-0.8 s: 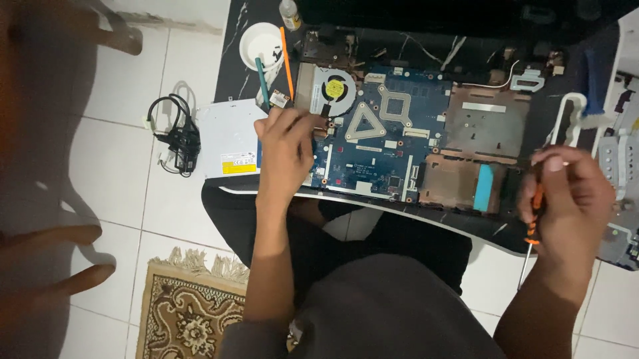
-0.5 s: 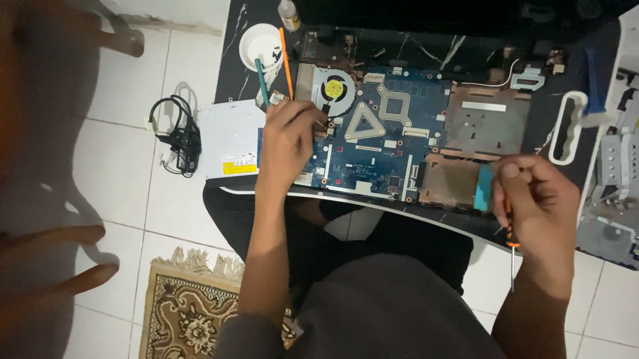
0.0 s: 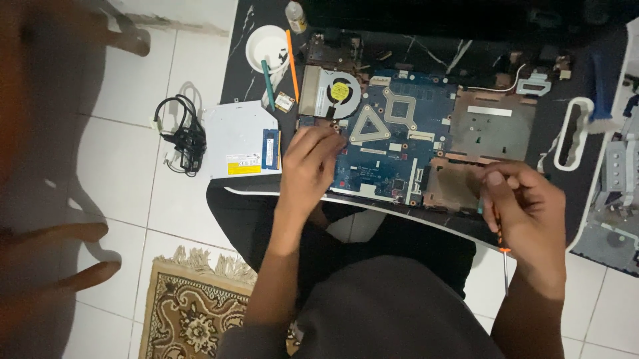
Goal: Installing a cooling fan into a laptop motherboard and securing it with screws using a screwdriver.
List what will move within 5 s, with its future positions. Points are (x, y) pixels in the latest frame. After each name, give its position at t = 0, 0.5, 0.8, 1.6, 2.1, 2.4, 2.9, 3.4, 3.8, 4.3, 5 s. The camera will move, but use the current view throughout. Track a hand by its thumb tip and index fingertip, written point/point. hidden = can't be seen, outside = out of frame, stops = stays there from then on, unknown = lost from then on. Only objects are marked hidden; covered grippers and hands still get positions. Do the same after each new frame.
orange and black screwdriver: (503, 245) (480, 241) (479, 239) (411, 208) (406, 210) hidden hidden hidden hidden hidden (438, 230)
left hand: (333, 144)/(344, 137) (325, 138)/(332, 136) (338, 138)/(343, 133) (325, 133)/(335, 136) (333, 128)/(337, 125) (333, 137)/(334, 129) (328, 136)/(334, 121) (328, 137)/(335, 124) (327, 140)/(337, 123) (324, 131)/(338, 118) (323, 125)/(329, 127)
right hand: (493, 174)/(477, 177) (461, 171)/(446, 174) (456, 172)/(443, 173) (360, 133)/(357, 132) (343, 142)/(336, 136) (337, 146)/(328, 135) (349, 148)/(335, 138) (356, 147)/(339, 137) (357, 149)/(342, 138) (360, 146)/(344, 132) (385, 159)/(367, 145)

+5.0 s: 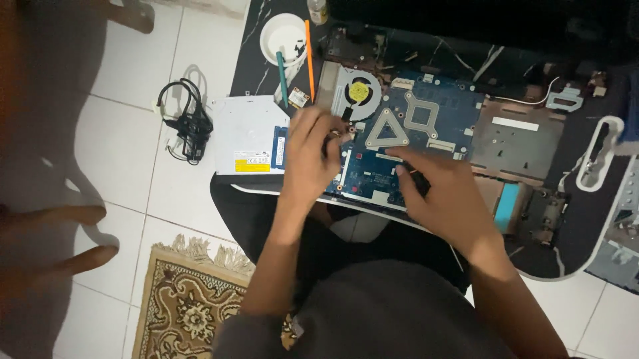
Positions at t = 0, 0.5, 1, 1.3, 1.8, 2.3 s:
orange and black screwdriver: (453, 250) (485, 261) (524, 262) (583, 273) (586, 271) (606, 282)
left hand: (338, 129)/(345, 132) (360, 150)/(347, 139) (361, 144)/(347, 136) (360, 140)/(349, 135) stops
right hand: (402, 170)/(384, 154) (436, 177)/(425, 155) (509, 186)/(499, 171) (605, 212)/(603, 204) (614, 222)/(613, 216) outside

